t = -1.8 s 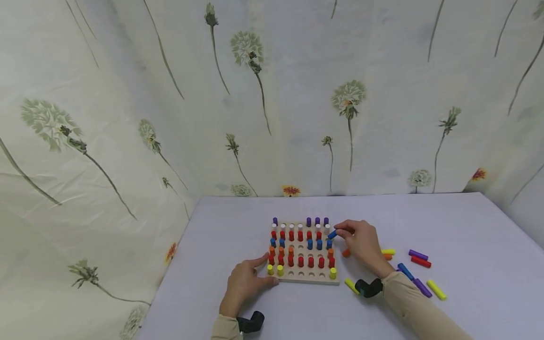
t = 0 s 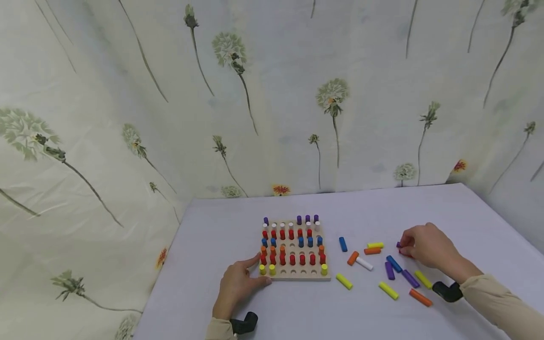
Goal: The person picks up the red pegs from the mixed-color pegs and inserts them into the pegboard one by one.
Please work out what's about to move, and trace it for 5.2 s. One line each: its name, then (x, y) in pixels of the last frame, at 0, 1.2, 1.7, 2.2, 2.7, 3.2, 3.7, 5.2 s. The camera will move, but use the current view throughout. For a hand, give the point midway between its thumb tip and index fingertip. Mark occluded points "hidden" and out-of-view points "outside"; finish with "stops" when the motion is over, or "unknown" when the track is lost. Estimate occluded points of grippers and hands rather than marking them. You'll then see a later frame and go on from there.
red peg: hidden (377, 232) (355, 224) (333, 225) (321, 232) (320, 232) stops
right hand: (407, 248) (384, 227) (367, 220) (344, 217) (331, 225) (327, 228) stops

